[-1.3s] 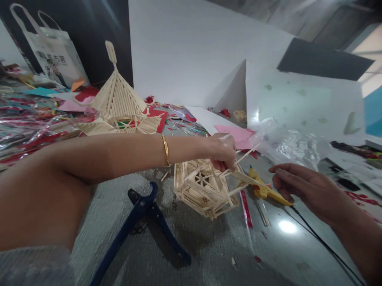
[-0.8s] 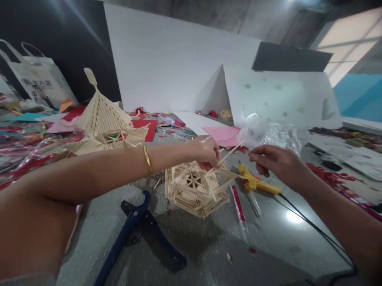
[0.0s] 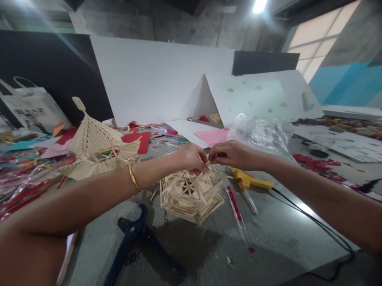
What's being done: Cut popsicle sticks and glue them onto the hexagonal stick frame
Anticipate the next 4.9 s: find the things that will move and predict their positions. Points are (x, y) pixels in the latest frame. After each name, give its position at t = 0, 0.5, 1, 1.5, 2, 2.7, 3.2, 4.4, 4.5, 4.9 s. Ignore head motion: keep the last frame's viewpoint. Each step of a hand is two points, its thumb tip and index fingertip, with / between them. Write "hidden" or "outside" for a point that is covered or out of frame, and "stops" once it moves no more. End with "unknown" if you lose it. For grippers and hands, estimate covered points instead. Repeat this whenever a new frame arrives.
blue cutting pliers: (137, 235) (137, 235) (137, 235) (137, 235) (137, 235) (136, 232) hidden (185, 258) stops
wooden stick: (208, 162) (206, 162) (209, 154) (147, 152) outside (97, 272) outside (135, 222) stops
left hand: (208, 172)/(206, 166) (204, 173)/(202, 176) (204, 165)/(201, 167) (146, 157)/(148, 161) outside outside outside (125, 241)/(132, 234) (128, 239)/(132, 234) (127, 235)/(128, 233)
right hand: (214, 160)/(210, 162) (215, 161)/(212, 163) (226, 152)/(220, 149) (246, 232)/(240, 229) (147, 245)/(149, 239) (125, 242)/(130, 240) unknown

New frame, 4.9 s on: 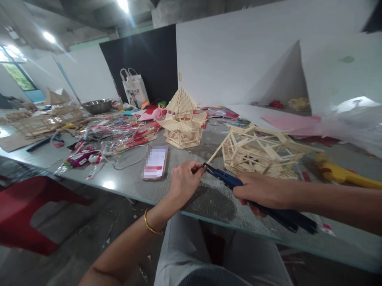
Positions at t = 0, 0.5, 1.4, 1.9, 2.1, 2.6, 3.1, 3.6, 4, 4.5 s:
blue cutting pliers: (251, 195) (242, 190) (235, 180) (228, 179) (229, 183) (231, 182) (231, 185) (228, 183) (230, 187) (215, 178)
wooden stick: (208, 162) (197, 166) (194, 162) hidden hidden hidden hidden hidden hidden (182, 149)
left hand: (204, 168)/(203, 169) (199, 166)/(197, 168) (193, 164)/(193, 169) (193, 161)/(190, 166) (192, 166)/(190, 170) (195, 167)/(192, 170) (192, 167)/(192, 172) (191, 169)/(190, 171) (193, 167)/(191, 172) (184, 147)/(182, 154)
right hand: (238, 196)/(243, 200) (232, 192)/(237, 198) (222, 184)/(230, 189) (210, 180)/(222, 187) (208, 178)/(221, 192) (210, 180)/(226, 190) (208, 180)/(224, 193) (207, 181)/(221, 191) (211, 188)/(227, 195) (201, 181)/(209, 188)

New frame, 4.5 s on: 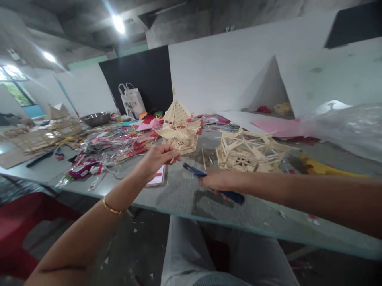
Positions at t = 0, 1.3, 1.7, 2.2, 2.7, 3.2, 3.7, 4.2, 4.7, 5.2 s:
blue cutting pliers: (210, 181) (198, 182) stops
wooden stick: (178, 156) (259, 121) (250, 137) (248, 146) (249, 147) (249, 148) hidden hidden hidden hidden
left hand: (180, 153)/(178, 160) (262, 132)/(257, 134) (262, 135)/(258, 137) (260, 141)/(255, 143) (259, 143)/(258, 144) (258, 142)/(257, 145) (256, 141)/(257, 143) stops
right hand: (198, 184)/(205, 190) (324, 134)/(313, 132) (302, 152)/(295, 150) (305, 153)/(298, 149) (301, 153)/(297, 151) (301, 150)/(298, 149) (300, 149)/(298, 150) (325, 152)/(327, 153) (327, 165)/(328, 168) (295, 146)/(283, 151)

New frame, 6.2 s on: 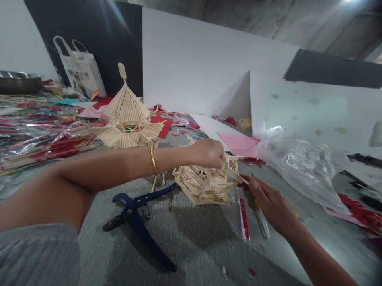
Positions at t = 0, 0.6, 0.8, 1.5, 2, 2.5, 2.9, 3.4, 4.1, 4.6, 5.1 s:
blue cutting pliers: (135, 214) (135, 214) (135, 214) (135, 214) (135, 214) (135, 214) (135, 214) (142, 213) (148, 221) (128, 202) (146, 196)
wooden stick: hidden hidden hidden hidden hidden hidden (133, 189) (61, 239) (84, 232) (96, 212) (126, 219)
left hand: (218, 165)/(216, 167) (218, 163)/(221, 161) (216, 164)/(220, 161) (212, 166)/(225, 163) (211, 163)/(216, 162) (219, 148)/(220, 154) (146, 185)/(134, 198) (54, 242)/(74, 233) (83, 229)/(92, 224) (96, 218)/(106, 219) (131, 230)/(126, 225)
right hand: (249, 181)/(237, 177) (249, 180)/(238, 177) (249, 181)/(239, 177) (248, 179)/(238, 177) (248, 179)/(238, 178) (278, 190)/(263, 180) (159, 257)/(162, 222) (133, 224)/(147, 207) (136, 223)/(137, 220) (108, 213)/(116, 206) (120, 215)/(141, 193)

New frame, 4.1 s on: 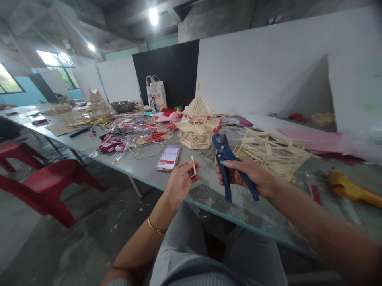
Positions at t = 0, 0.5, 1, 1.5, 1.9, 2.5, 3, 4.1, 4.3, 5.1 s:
blue cutting pliers: (230, 164) (218, 152) (231, 146) (224, 148) (238, 150) (225, 164) (219, 169) (209, 168) (209, 169) (214, 162)
wooden stick: (193, 165) (196, 160) (217, 160) (213, 161) (211, 162) (202, 166) (195, 162) (190, 155) (191, 155) (194, 155)
left hand: (195, 162)/(195, 164) (198, 161)/(199, 166) (221, 165)/(216, 165) unknown
right hand: (223, 164)/(220, 166) (212, 151)/(208, 156) (222, 149)/(224, 149) (229, 156)/(212, 156) (222, 158)/(219, 157) (211, 166)/(212, 170) (211, 172)/(213, 174) (212, 178)/(210, 174) (212, 177)/(211, 176) (214, 171)/(214, 168)

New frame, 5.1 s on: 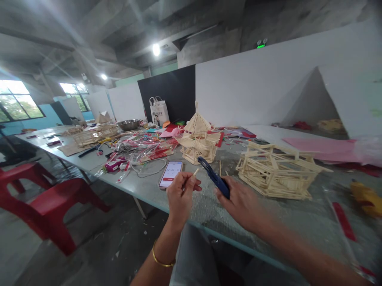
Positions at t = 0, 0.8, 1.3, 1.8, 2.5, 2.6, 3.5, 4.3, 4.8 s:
blue cutting pliers: (217, 180) (219, 193) (224, 205) (238, 219) stops
yellow hot glue gun: (368, 199) (368, 199) (368, 199) outside hidden hidden hidden outside hidden
wooden stick: (195, 172) (191, 177) (211, 178) (263, 191) (327, 185) (325, 187) (322, 188) (332, 193) (317, 176)
left hand: (194, 176)/(194, 179) (190, 180)/(189, 182) (214, 182)/(210, 183) (270, 193)/(260, 196) (327, 199)/(320, 197) (329, 197)/(320, 197) (331, 198)/(321, 200) (353, 209)/(324, 204) (316, 166)/(302, 172)
right hand: (218, 189)/(218, 185) (212, 200)/(223, 190) (219, 205)/(226, 192) (378, 210)/outside unknown

